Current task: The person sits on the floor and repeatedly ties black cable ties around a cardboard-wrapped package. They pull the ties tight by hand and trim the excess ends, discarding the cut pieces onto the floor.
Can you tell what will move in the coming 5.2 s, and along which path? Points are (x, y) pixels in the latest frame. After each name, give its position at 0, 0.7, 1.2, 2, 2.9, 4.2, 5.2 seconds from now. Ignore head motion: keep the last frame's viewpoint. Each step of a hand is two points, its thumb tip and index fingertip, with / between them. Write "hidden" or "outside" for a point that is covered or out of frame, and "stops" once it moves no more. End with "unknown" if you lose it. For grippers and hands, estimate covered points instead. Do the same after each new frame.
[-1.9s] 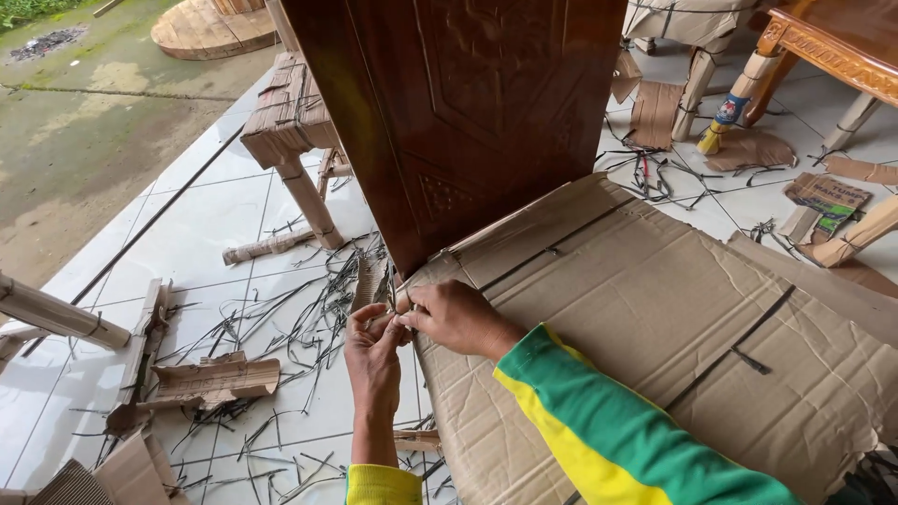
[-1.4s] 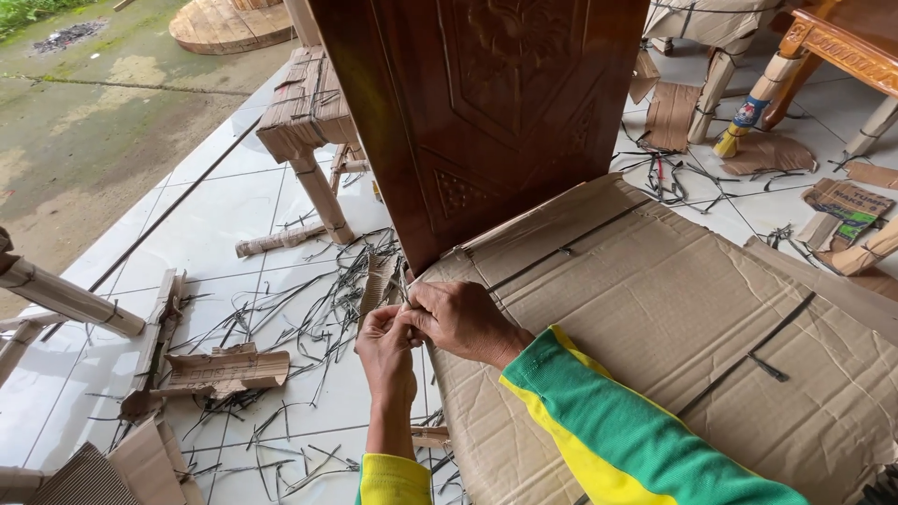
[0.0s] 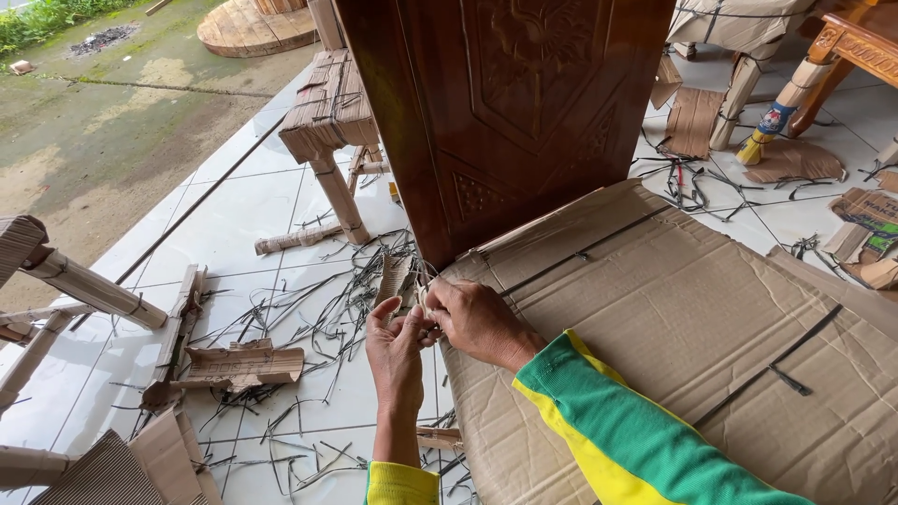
wooden chair with cardboard-wrapped seat: (634, 306) (634, 306) (634, 306) (634, 306) (634, 306) (627, 296) (594, 304)
thin black plastic tie: (558, 264) (558, 263) (559, 265) (561, 266) (557, 264) (607, 258) (607, 258)
left hand: (416, 306)/(397, 301) (424, 334)/(392, 305) (424, 332)/(416, 313) (441, 327)/(431, 327) (405, 320)/(403, 337) (450, 354)/(436, 332) (489, 429)/(481, 458)
right hand: (434, 317)/(433, 308) (436, 322)/(436, 326) (447, 319)/(446, 322) (442, 316)/(441, 320) (458, 249)/(470, 283) (408, 473)/(414, 473) (748, 268)/(787, 298)

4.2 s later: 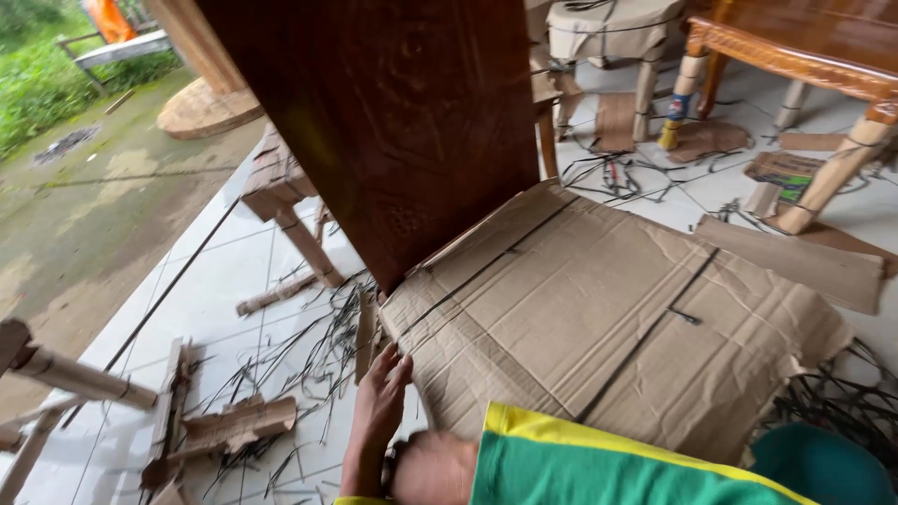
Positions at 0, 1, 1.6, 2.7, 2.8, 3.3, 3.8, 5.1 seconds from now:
wooden chair with cardboard-wrapped seat: (550, 278) (535, 290) (525, 282) (524, 271) (523, 270) (517, 263) (516, 260) (499, 244)
left hand: (407, 356)/(397, 342) (451, 414)/(454, 446) (520, 474)/(485, 399) (472, 477)/(497, 429) (467, 473)/(496, 432) (509, 458)/(501, 394) (472, 448)/(493, 391) (448, 397)/(447, 360)
right hand: (389, 470)/(396, 472) (640, 234)/(683, 254) (656, 326)/(645, 270) (715, 319)/(677, 301) (722, 314)/(680, 303) (689, 370)/(670, 297) (634, 307)/(624, 255) (659, 308)/(653, 271)

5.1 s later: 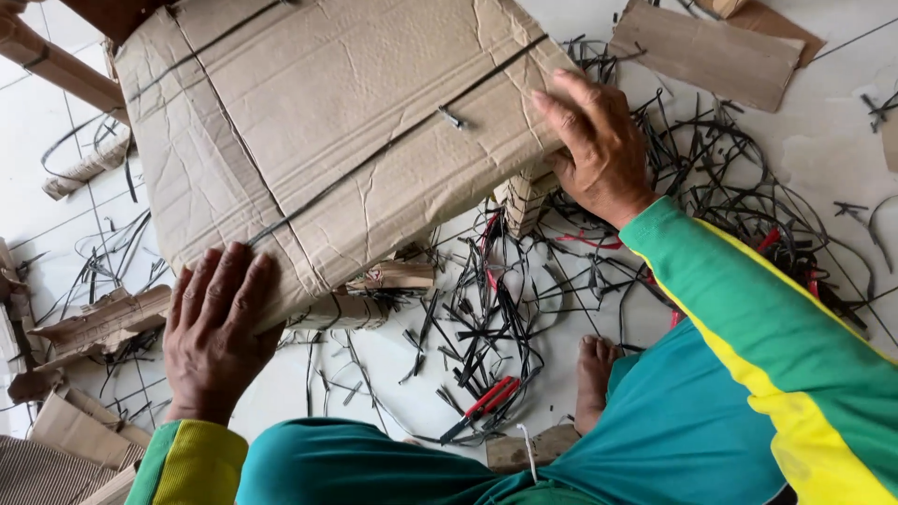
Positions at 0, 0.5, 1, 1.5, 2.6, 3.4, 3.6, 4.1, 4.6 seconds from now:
looped length of black plastic tie: hidden (502, 347) (448, 348) (453, 354) (475, 331) (457, 328) (456, 329) (462, 332) (455, 326)
left hand: (284, 297)/(264, 257) (282, 294)/(252, 249) (404, 363)/(377, 301) (436, 366)/(441, 335) (465, 335)/(475, 329) (448, 335)/(454, 315) (445, 332)/(452, 311) (448, 333)/(432, 304) (454, 329)/(455, 317)
right hand: (552, 139)/(542, 89) (506, 361)/(509, 358) (480, 350)/(453, 357) (499, 302)/(503, 319) (484, 293)/(469, 294) (475, 327)/(466, 313) (478, 315)/(480, 314) (491, 303)/(463, 279) (469, 327)/(471, 326)

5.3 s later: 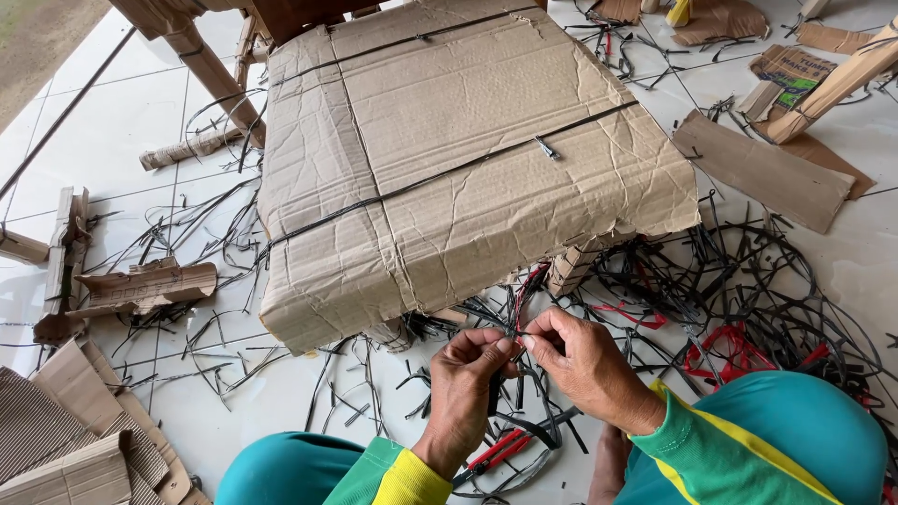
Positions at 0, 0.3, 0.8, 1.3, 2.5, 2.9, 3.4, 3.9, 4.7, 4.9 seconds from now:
looped length of black plastic tie: (512, 348) (514, 350) (517, 353) (524, 367) (599, 367) (567, 372) (536, 369) (546, 372) (521, 364) (529, 344)
left hand: (511, 343)/(503, 337) (519, 347)/(512, 340) (516, 339)/(517, 349) (519, 344)/(517, 356) (520, 351)/(504, 339) (571, 390)/(554, 359) (527, 355)/(547, 366) (540, 372)/(550, 389) (469, 329)/(481, 333) (514, 351)/(530, 373)
right hand: (528, 340)/(532, 342) (528, 340)/(532, 345) (534, 348)/(541, 355) (554, 367)/(566, 370) (586, 329)/(577, 337) (569, 325)/(563, 333) (566, 330)/(552, 306) (578, 343)/(527, 340) (570, 352)/(561, 369) (566, 341)/(560, 342)

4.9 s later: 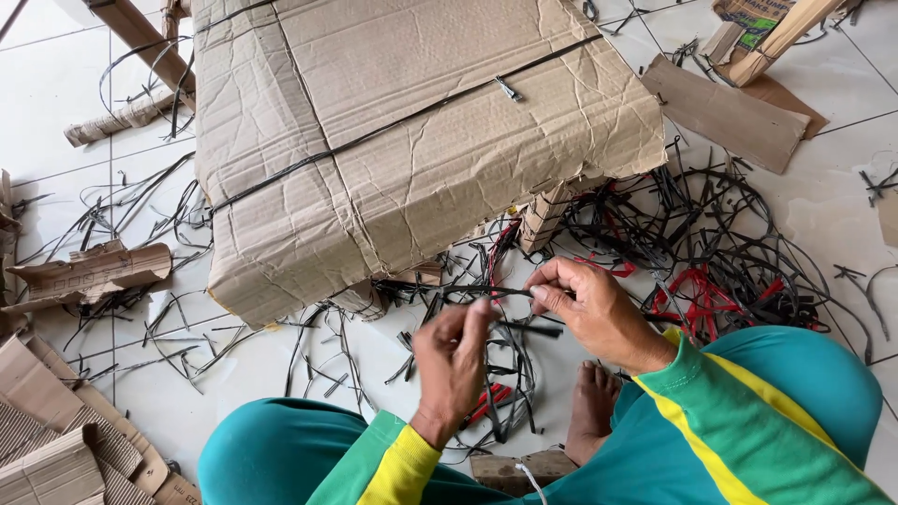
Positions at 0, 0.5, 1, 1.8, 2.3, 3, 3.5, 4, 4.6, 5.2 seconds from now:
looped length of black plastic tie: (498, 297) (486, 298) (489, 298) (502, 312) (508, 325) (494, 304) (501, 313) (491, 300) (484, 294) (483, 296)
left hand: (482, 304)/(500, 326) (476, 301)/(483, 316) (488, 302)/(491, 309) (497, 312)/(506, 313) (495, 312)/(497, 312) (487, 310)/(486, 324) (486, 326)/(495, 321) (481, 306)/(485, 301) stops
right hand: (535, 292)/(529, 293) (514, 309)/(514, 303) (521, 308)/(523, 308) (506, 305)/(501, 306) (509, 307)/(497, 298) (513, 315)/(507, 318) (527, 291)/(517, 292) (505, 309)/(507, 301) (514, 299)/(521, 311) (508, 307)/(504, 306)

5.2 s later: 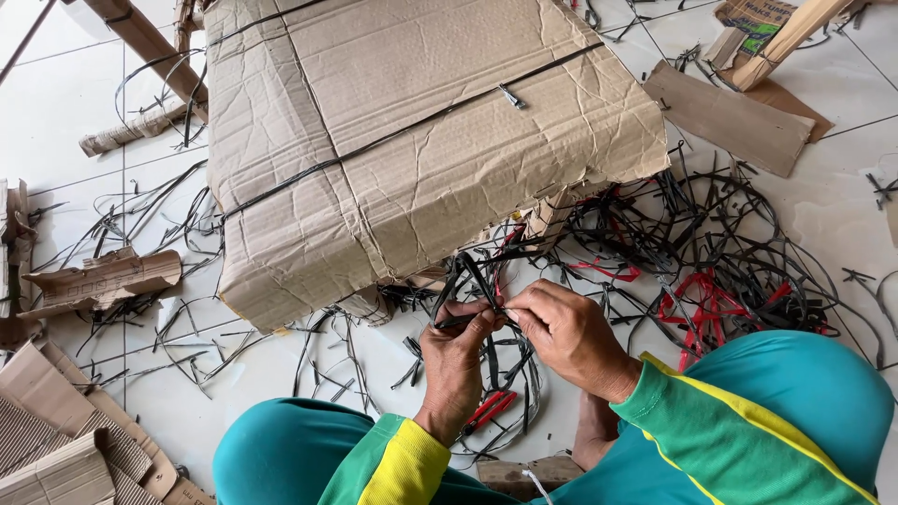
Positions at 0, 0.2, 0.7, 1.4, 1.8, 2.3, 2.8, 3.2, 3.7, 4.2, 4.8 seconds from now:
looped length of black plastic tie: (488, 300) (490, 299) (492, 301) (494, 301) (492, 301) (489, 316) (493, 324) (488, 327) (489, 330) (500, 327) (500, 313)
left hand: (490, 312)/(485, 308) (490, 310)/(486, 306) (496, 315)/(491, 306) (501, 313)/(498, 304) (492, 312)/(493, 304) (493, 317)/(493, 321) (494, 326)/(496, 324) (485, 325)/(481, 315) (488, 328)/(478, 322) (478, 307)/(488, 321) (499, 318)/(501, 314)
right hand: (513, 310)/(509, 310) (514, 306)/(513, 304) (513, 304)/(513, 313) (509, 307)/(500, 309) (509, 311)/(511, 303) (510, 317)/(496, 309) (511, 326)/(509, 322) (510, 328)/(519, 329) (506, 321)/(511, 326) (512, 318)/(513, 315) (511, 313)/(504, 299)

